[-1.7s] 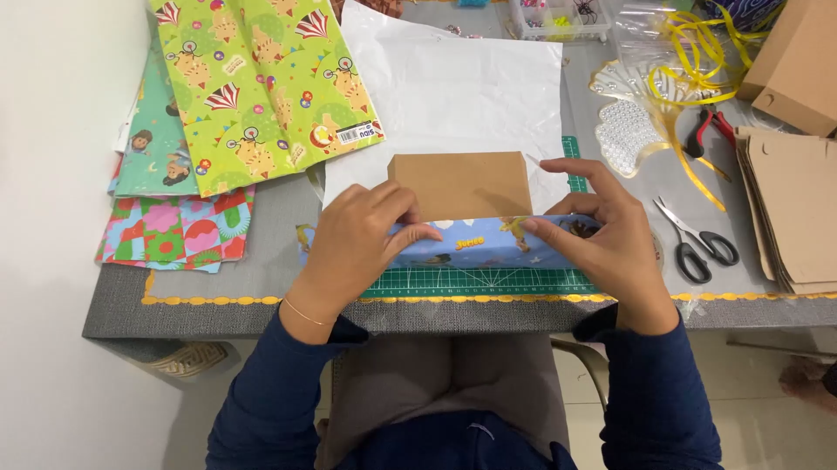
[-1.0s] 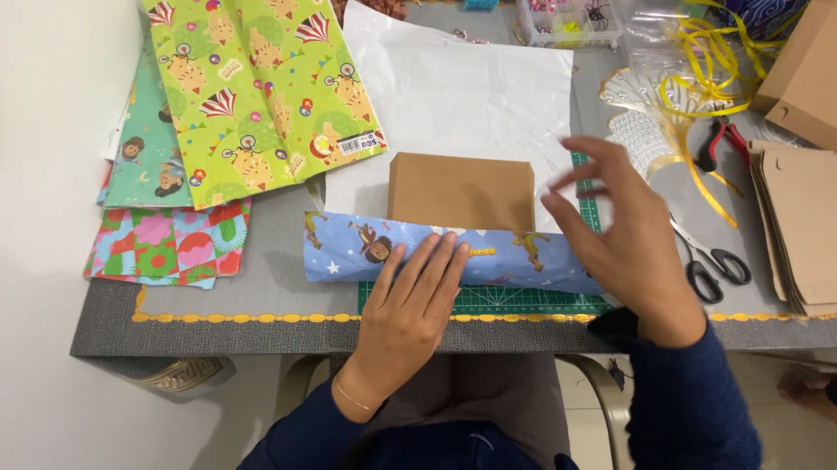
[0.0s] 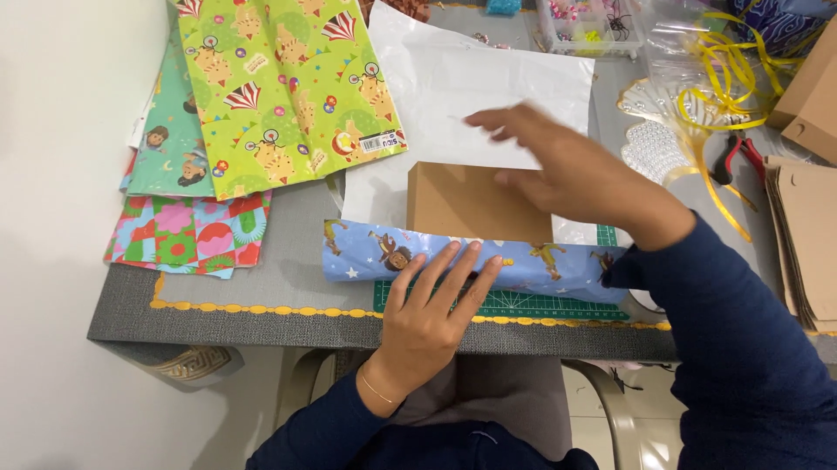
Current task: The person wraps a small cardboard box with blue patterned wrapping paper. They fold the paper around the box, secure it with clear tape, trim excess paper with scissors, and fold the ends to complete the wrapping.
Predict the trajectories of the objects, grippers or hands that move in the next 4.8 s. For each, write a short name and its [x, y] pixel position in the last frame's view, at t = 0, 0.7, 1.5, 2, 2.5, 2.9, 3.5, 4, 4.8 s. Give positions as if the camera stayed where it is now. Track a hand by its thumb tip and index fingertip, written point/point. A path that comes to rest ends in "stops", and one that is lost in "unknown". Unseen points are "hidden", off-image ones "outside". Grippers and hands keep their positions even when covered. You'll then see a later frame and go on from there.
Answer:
lime green patterned wrapping paper: [290, 89] [290, 89] [290, 89] [290, 89] [277, 76] [146, 41] [187, 70] [211, 103] [211, 103]
left hand: [466, 285]/[499, 258] [457, 278]/[500, 258] [472, 283]/[503, 262] [416, 269]/[408, 229] [358, 148]/[399, 90] [124, 88]/[25, 48] [237, 148]/[229, 117] [303, 235]/[265, 184] [468, 224]/[464, 185]
right hand: [504, 177]/[469, 128] [482, 236]/[488, 238] [481, 203]/[489, 169] [604, 195]/[584, 158] [628, 200]/[616, 179] [634, 197]/[626, 177] [641, 192]/[637, 173] [668, 266]/[658, 248] [493, 293]/[490, 254]

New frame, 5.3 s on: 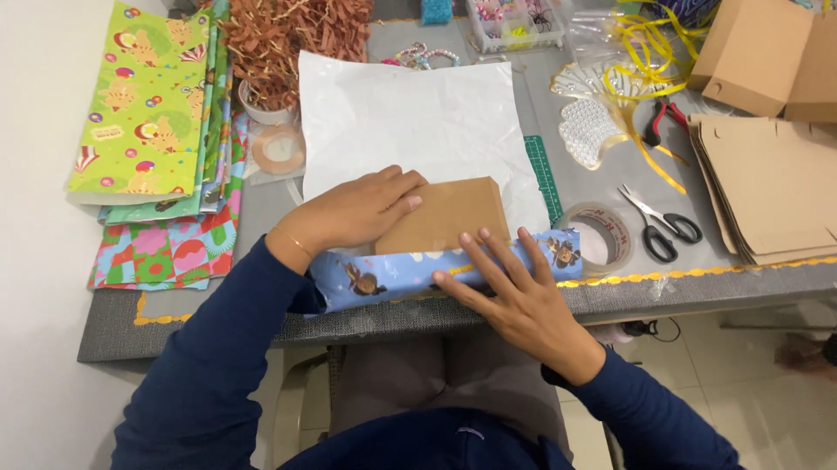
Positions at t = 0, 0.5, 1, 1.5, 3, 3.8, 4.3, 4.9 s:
small brown cardboard box: [442, 221] [454, 280] hidden hidden hidden hidden hidden hidden
blue patterned wrapping paper: [442, 264] [453, 325] [447, 253] [440, 202] [418, 191] [411, 187] [407, 188] [415, 186]
left hand: [420, 194]/[422, 192] [433, 255]/[435, 253] [313, 240]/[344, 231] [324, 255]/[309, 217] [445, 271]/[414, 192] [402, 244]/[405, 194] [406, 264]/[409, 199] [394, 237]/[415, 191]
right hand: [464, 296]/[435, 273] [474, 350]/[450, 352] [482, 287]/[441, 230] [455, 187]/[420, 143] [462, 328]/[447, 269] [427, 300]/[424, 286] [433, 295]/[433, 286] [430, 281]/[431, 273]

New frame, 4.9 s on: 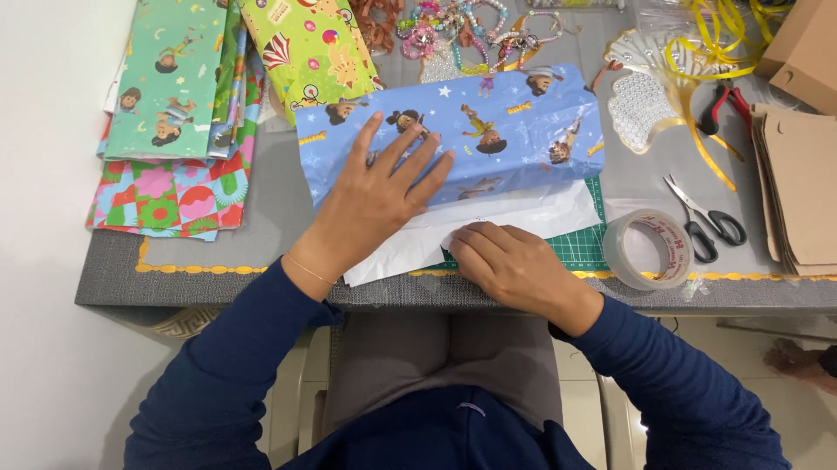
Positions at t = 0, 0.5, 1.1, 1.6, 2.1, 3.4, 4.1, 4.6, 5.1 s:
roll of clear tape: [647, 249] [647, 249] [647, 249] [647, 249] [647, 249] [517, 273] [481, 258] [497, 282] [497, 293]
left hand: [420, 202]/[454, 154] [435, 233]/[441, 189] [401, 234]/[408, 229] [410, 264]/[423, 234] [425, 262]/[437, 242] [500, 317]/[520, 305] [500, 312]/[518, 296] [508, 338]/[502, 334] [506, 349]/[501, 341]
right hand: [456, 255]/[458, 246] [459, 249]/[450, 239] [467, 222]/[453, 215] [461, 250]/[455, 243] [478, 289]/[474, 261] [553, 332]/[547, 282] [516, 313]/[535, 300] [555, 291]/[541, 299] [550, 313]/[545, 305]

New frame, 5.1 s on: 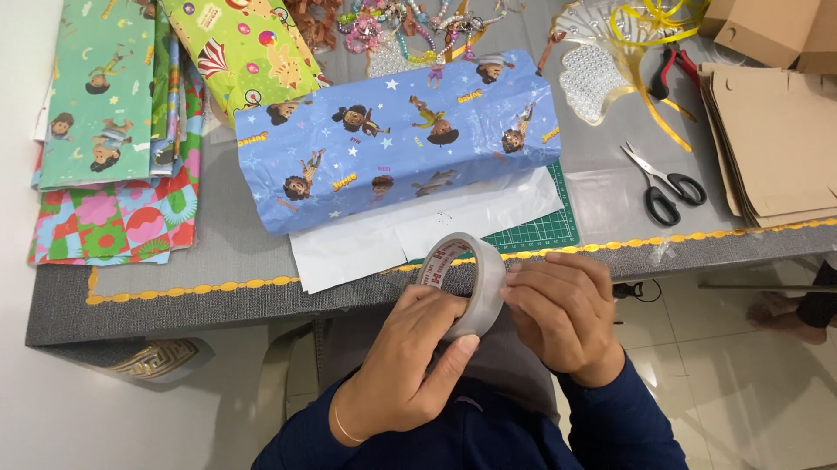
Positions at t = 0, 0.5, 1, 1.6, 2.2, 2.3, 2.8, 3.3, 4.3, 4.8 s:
roll of clear tape: [462, 285] [485, 276] [545, 234] [613, 214] [615, 212] [614, 213] [613, 217] [616, 210] [650, 200] [635, 194]
black-handled scissors: [660, 184] [660, 184] [660, 184] [666, 190] [707, 220] [698, 218] [693, 214] [699, 234] [678, 213] [668, 203]
small piece of clear tape: hidden hidden hidden hidden hidden hidden hidden [634, 159] [390, 285] [404, 270]
left hand: [472, 341]/[469, 332] [487, 333]/[486, 326] [604, 222]/[593, 220] [660, 169]/[654, 177] [653, 174]/[641, 181] [654, 175]/[640, 183] [651, 175]/[639, 179] [638, 151]/[630, 156] [384, 283]/[387, 279] [387, 277]/[394, 276]
right hand: [514, 298]/[508, 291] [564, 262]/[552, 274] [617, 216]/[600, 235] [685, 208]/[688, 186] [724, 255]/[717, 202] [717, 251]/[704, 199] [705, 238]/[696, 202] [705, 267]/[708, 197] [620, 220]/[635, 211] [423, 281]/[419, 270]

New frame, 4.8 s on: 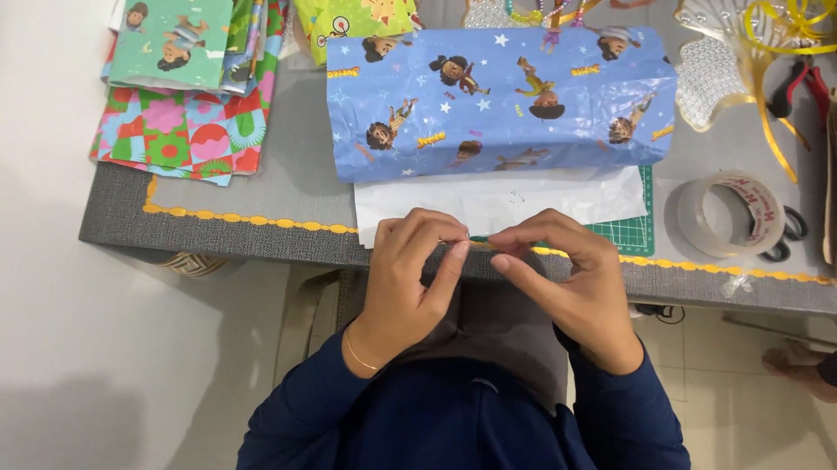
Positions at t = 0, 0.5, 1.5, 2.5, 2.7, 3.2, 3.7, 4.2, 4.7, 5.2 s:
blue patterned wrapping paper: [500, 115] [500, 115] [491, 92] [489, 94] [491, 95] [492, 96] [491, 95] [497, 102] stops
small piece of clear tape: [479, 242] [476, 213] [459, 212] [459, 218] [458, 219] [460, 218] [465, 215] [473, 218] [468, 227] [465, 227]
left hand: [462, 245]/[467, 246] [453, 245]/[457, 210] [448, 243]/[456, 233] [447, 244]/[456, 231] [449, 243]/[455, 232] [442, 238]/[451, 222] [432, 236]/[454, 211] [443, 218]/[451, 214] [460, 233]/[452, 236] [456, 231]/[448, 243]
right hand: [494, 257]/[493, 245] [504, 201]/[507, 209] [476, 210]/[470, 211] [474, 221]/[470, 218] [479, 218]/[472, 219] [493, 219]/[472, 225] [482, 240]/[478, 217] [488, 238]/[491, 218] [481, 235]/[480, 233] [477, 231]/[477, 230]

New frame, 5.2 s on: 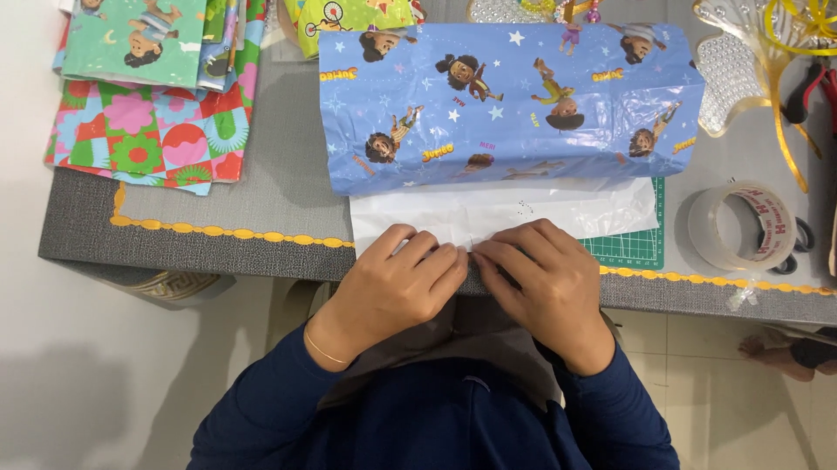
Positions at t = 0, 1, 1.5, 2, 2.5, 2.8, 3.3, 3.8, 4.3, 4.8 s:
left hand: [460, 252]/[451, 263] [459, 251]/[452, 259] [459, 249]/[455, 253] [450, 256]/[468, 246] [443, 267]/[464, 255] [438, 268]/[468, 252] [436, 268]/[466, 254] [435, 266]/[461, 258] [431, 265]/[471, 251] [434, 264]/[468, 254]
right hand: [481, 249]/[481, 250] [478, 256]/[478, 245] [481, 246]/[481, 250] [481, 246]/[480, 251] [485, 249]/[481, 251] [485, 248]/[483, 252] [503, 246]/[494, 245] [476, 227]/[468, 236] [484, 235]/[475, 237] [485, 243]/[480, 245]

